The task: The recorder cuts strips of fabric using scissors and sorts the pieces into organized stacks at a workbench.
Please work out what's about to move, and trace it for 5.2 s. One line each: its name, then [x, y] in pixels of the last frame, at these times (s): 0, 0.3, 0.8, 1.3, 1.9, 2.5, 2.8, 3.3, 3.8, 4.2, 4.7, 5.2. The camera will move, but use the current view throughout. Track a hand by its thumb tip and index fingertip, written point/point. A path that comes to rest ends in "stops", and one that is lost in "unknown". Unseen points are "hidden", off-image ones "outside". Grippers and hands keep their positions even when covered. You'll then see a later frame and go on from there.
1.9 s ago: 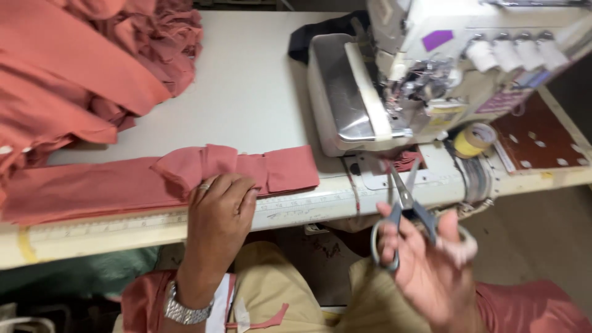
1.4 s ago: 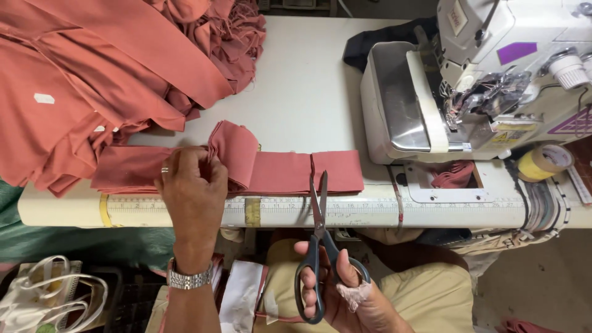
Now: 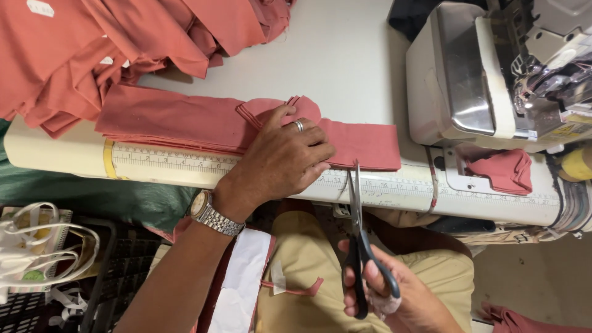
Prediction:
dark-handled scissors: [358, 233] [360, 233] [344, 207] [344, 200] [357, 216] [352, 215] [354, 206] [354, 202] [354, 197] [357, 196] [354, 193] [356, 192]
left hand: [325, 163]/[324, 157] [321, 157]/[323, 152] [325, 157]/[328, 154] [330, 162]/[327, 161] [349, 145]/[333, 150] [348, 147]/[339, 152] [350, 150]/[341, 157] [347, 153]/[338, 160] [346, 152]/[338, 158] [346, 151]/[336, 158] [342, 155]/[328, 162] [340, 156]/[328, 163]
right hand: [370, 268]/[341, 248] [372, 270]/[344, 245] [344, 232]/[328, 217] [339, 224]/[329, 220] [348, 252]/[342, 226] [343, 250]/[338, 229] [343, 245]/[337, 216] [348, 238]/[336, 213] [346, 236]/[338, 212] [357, 233]/[338, 212] [355, 228]/[333, 209] [374, 228]/[335, 213]

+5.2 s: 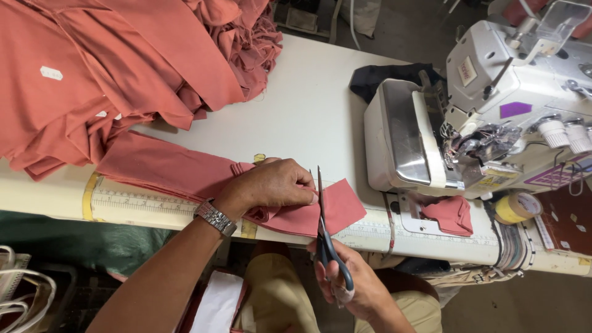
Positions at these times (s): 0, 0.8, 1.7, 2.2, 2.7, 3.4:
dark-handled scissors: [323, 230] [320, 226] [344, 270] [440, 262] outside [511, 287]
folded stack of pink fabric strips: [224, 181] [223, 179] [229, 156] [225, 148] stops
square pink fabric offcut: [343, 205] [343, 205] [348, 201] [459, 212] hidden hidden
left hand: [308, 199]/[298, 205] [306, 199]/[299, 207] [328, 138]/[319, 144] [419, 232]/[431, 225] [473, 263]/[437, 240] [441, 253]/[433, 223]
right hand: [336, 262]/[307, 251] [340, 255]/[313, 257] [366, 308]/[326, 289] [455, 287]/[414, 266] outside [521, 317]/[519, 291]

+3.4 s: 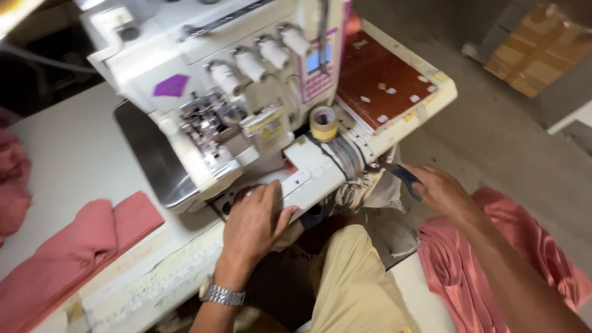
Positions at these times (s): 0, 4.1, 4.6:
left hand: [294, 211]/[277, 185] outside outside
right hand: [415, 191]/[404, 168] [331, 263]/[329, 256] [282, 295]/[278, 280]

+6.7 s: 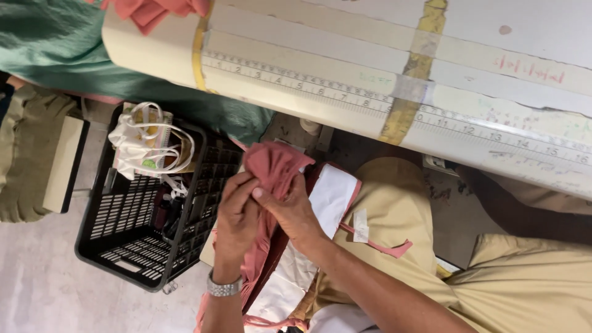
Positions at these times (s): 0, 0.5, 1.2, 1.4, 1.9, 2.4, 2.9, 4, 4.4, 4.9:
thick bundle of long pink fabric strips: [266, 203] [262, 230] [228, 260] [250, 266] [334, 267] [409, 244] [378, 244] outside outside [584, 311]
left hand: [254, 195]/[263, 184] [261, 265]/[229, 211] [236, 304]/[234, 249] [242, 303]/[238, 262] [239, 311]/[235, 262] [269, 215]/[279, 195] [284, 256]/[298, 211] outside/[536, 319] outside [562, 311]/[528, 193]
right hand: [251, 193]/[279, 170] [283, 247]/[294, 233] [279, 217]/[298, 176] [326, 227]/[331, 197] [458, 228]/[451, 172] [516, 241]/[507, 206] [500, 217]/[486, 206] outside/[468, 249] [539, 327]/[519, 247] [549, 310]/[561, 228]

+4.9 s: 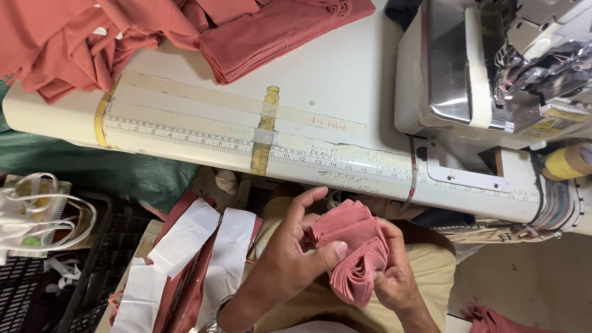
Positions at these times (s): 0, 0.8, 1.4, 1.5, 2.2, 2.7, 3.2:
thick bundle of long pink fabric strips: [352, 250] [358, 248] [372, 239] [379, 240] [469, 280] [415, 239] [406, 231]
left hand: [339, 251]/[324, 190] [343, 243]/[327, 189] [362, 257]/[347, 201] [366, 263]/[356, 203] [449, 313]/[500, 221] [425, 287]/[400, 194] [417, 270]/[396, 186]
right hand: [366, 273]/[373, 221] [373, 281]/[380, 264] [386, 260]/[396, 228] [396, 254]/[401, 221] [463, 237]/[469, 195] [389, 217]/[388, 187] [388, 240]/[387, 216]

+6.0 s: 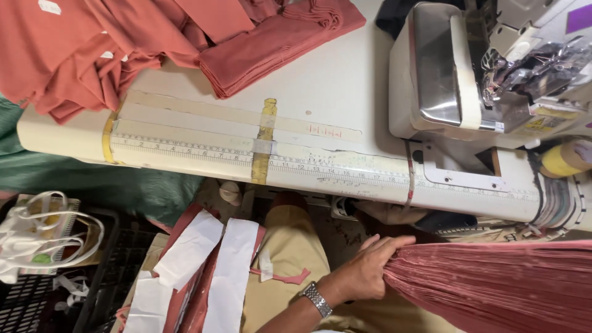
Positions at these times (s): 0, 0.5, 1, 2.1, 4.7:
thick bundle of long pink fabric strips: [500, 282] [496, 290] hidden [431, 269] [269, 266]
left hand: [408, 302]/[412, 239] [374, 314]/[388, 268] [410, 326]/[420, 252] [412, 292]/[419, 246] unknown

